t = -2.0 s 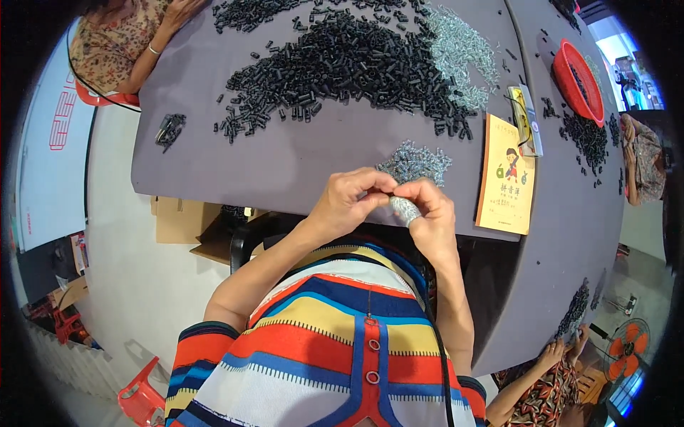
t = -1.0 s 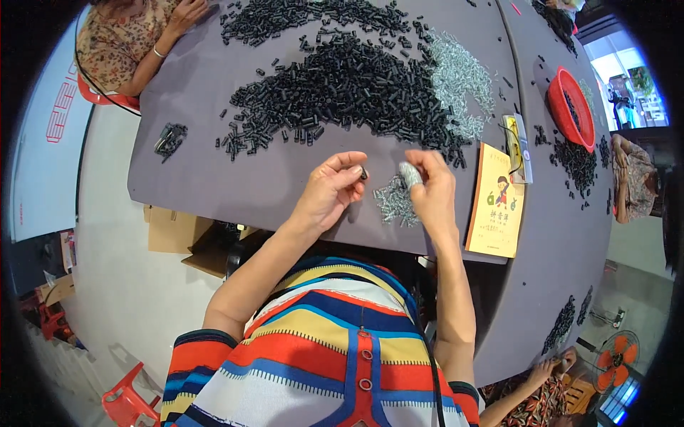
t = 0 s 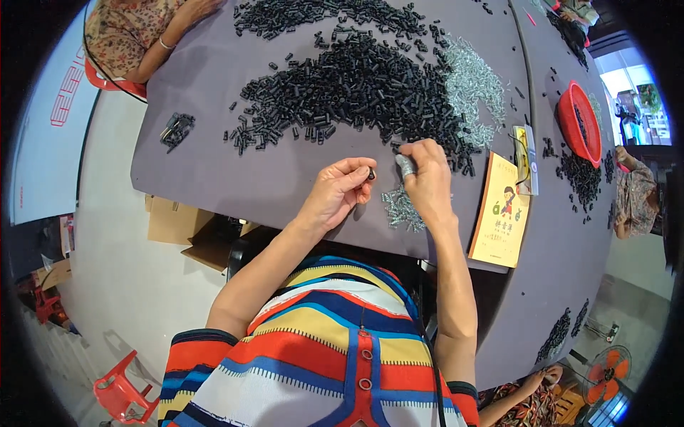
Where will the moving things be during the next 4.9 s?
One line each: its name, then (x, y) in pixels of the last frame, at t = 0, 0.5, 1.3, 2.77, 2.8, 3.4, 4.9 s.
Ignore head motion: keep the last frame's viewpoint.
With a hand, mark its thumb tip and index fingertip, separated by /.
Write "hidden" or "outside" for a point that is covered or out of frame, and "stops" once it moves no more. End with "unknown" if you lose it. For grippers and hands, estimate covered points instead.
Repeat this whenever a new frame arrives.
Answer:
small black plastic tube: (371, 174) (373, 172) (388, 185) (391, 198) (392, 199) (395, 199) (391, 224)
small black plastic insert: (394, 147) (394, 163) (394, 193) hidden hidden hidden hidden
left hand: (364, 169)/(374, 165) (365, 168)/(373, 162) (379, 181)/(388, 172) (383, 199)/(387, 187) (384, 201)/(387, 189) (384, 197)/(387, 188) (385, 214)/(395, 193)
right hand: (411, 164)/(406, 149) (416, 191)/(409, 166) (396, 215)/(396, 194) (401, 220)/(400, 205) (399, 218)/(400, 205) (400, 220)/(402, 205) (379, 231)/(388, 212)

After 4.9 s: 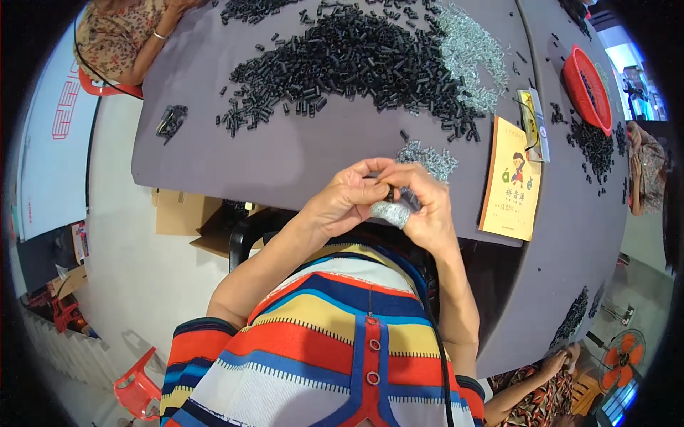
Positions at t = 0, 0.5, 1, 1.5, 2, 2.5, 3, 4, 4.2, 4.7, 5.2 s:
small black plastic tube: (390, 194) (376, 193) (236, 193) hidden hidden hidden hidden hidden hidden hidden hidden
small black plastic piece: (404, 136) (404, 136) (404, 136) (427, 139) (450, 142) (454, 165) (452, 165) (469, 164) hidden hidden hidden
small black plastic tube: hidden hidden hidden hidden hidden (321, 106) (342, 117) (386, 145) (383, 144) (387, 146) (389, 149)
left hand: (382, 184)/(394, 162) (374, 192)/(377, 169) (235, 177)/(238, 174) (205, 213)/(202, 216) (275, 147)/(270, 143) (317, 119)/(311, 112) (329, 112)/(323, 107) (386, 147)/(390, 141) (383, 148)/(386, 141) (385, 151)/(389, 142) (389, 155)/(393, 145)
right hand: (378, 202)/(385, 181) (369, 215)/(378, 186) (434, 160)/(426, 144) (416, 145)/(409, 131) (453, 162)/(454, 148) (454, 179)/(457, 168) (451, 178)/(456, 168) (474, 187)/(472, 162) (470, 184)/(466, 165) (458, 160)/(451, 147) (439, 143)/(437, 137)

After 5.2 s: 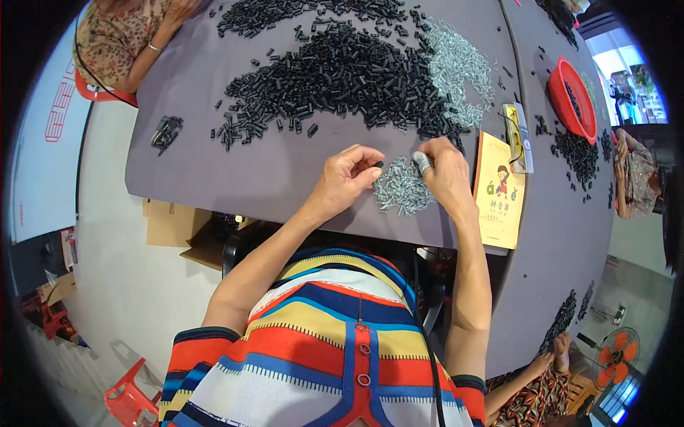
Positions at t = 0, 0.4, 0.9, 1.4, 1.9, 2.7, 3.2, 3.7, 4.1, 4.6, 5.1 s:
small black plastic insert: hidden hidden hidden (453, 182) (453, 182) (409, 175) (379, 171) hidden hidden hidden hidden
left hand: (379, 171)/(382, 160) (380, 173)/(381, 159) (377, 171)/(380, 159) (374, 154)/(376, 151) (374, 158)/(375, 158) unknown
right hand: (427, 159)/(425, 152) (437, 161)/(430, 148) (426, 167)/(421, 155) (395, 183)/(390, 165) (385, 179)/(384, 168) (458, 196)/(457, 177) (386, 188)/(387, 173) (382, 185)/(386, 176) (385, 187)/(387, 180) (385, 190)/(384, 179) (383, 187)/(390, 181)

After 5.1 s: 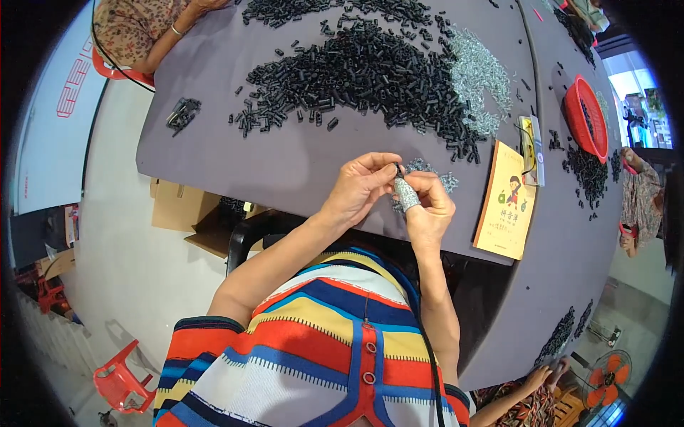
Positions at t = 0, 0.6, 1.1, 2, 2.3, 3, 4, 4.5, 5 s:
small black plastic tube: (399, 169) (399, 167) (397, 170) (398, 205) (381, 193) (363, 183) (368, 187) (418, 190) (424, 189)
left hand: (392, 165)/(398, 159) (391, 164)/(394, 159) (387, 167)/(391, 156) (391, 198)/(392, 182) (381, 184)/(383, 175) (361, 171)/(368, 171) (375, 167)/(387, 166) (417, 186)/(416, 187) (423, 186)/(423, 186)
right hand: (397, 186)/(405, 181) (403, 189)/(403, 180) (399, 190)/(412, 168) (387, 211)/(393, 192) (446, 215)/(453, 199) (468, 185)/(466, 168) (455, 195)/(445, 178) (421, 199)/(425, 183) (429, 194)/(436, 179)

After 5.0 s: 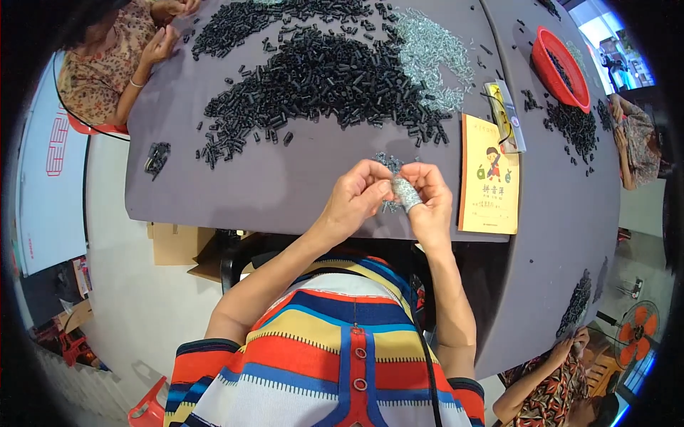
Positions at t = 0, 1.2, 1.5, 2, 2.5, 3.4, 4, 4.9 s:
small black plastic tube: (287, 138) (287, 138) (287, 138) (287, 138) (287, 138) (287, 138) (291, 137) (327, 157)
left hand: (388, 180)/(390, 179) (381, 171)/(383, 173) (379, 175)/(381, 170) (376, 169)/(380, 168) (378, 175)/(381, 176) (371, 180)/(374, 180) (293, 141)/(289, 132) (324, 159)/(327, 151)
right hand: (400, 187)/(402, 170) (396, 191)/(394, 166) (394, 189)/(390, 164) (394, 183)/(390, 162) (392, 182)/(390, 164) (392, 190)/(378, 172) (395, 190)/(396, 181) (380, 213)/(368, 191)

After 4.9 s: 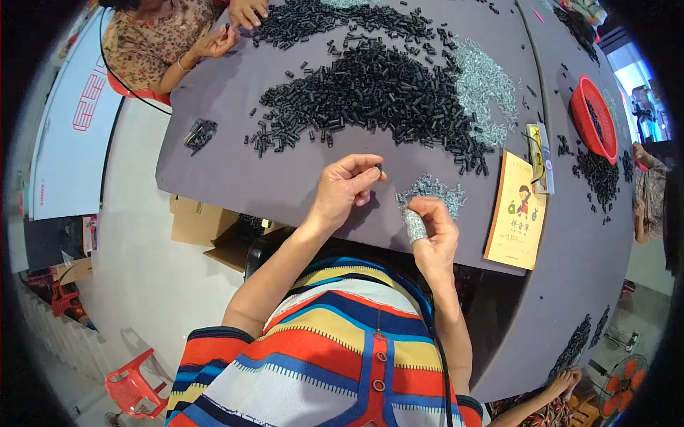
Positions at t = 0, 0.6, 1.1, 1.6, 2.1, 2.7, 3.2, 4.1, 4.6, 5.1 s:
small black plastic tube: (378, 169) (393, 177) (395, 177) (400, 187) (394, 183) (386, 172) (386, 170) (388, 172) stops
small black plastic insert: hidden hidden hidden hidden hidden hidden (413, 157) (393, 180) hidden hidden
left hand: (375, 170)/(378, 163) (383, 172)/(388, 168) (387, 174)/(394, 167) (392, 184)/(398, 177) (386, 180)/(389, 175) (378, 169)/(383, 165) (380, 168)/(383, 163) (381, 173)/(385, 165) stops
right hand: (417, 230)/(412, 208) (412, 212)/(409, 189) (410, 206)/(411, 188) (410, 205)/(410, 191) (414, 202)/(417, 189) (427, 158)/(416, 138) (424, 173)/(417, 158) (405, 189)/(400, 178) (408, 201)/(399, 184) (408, 200)/(395, 182)

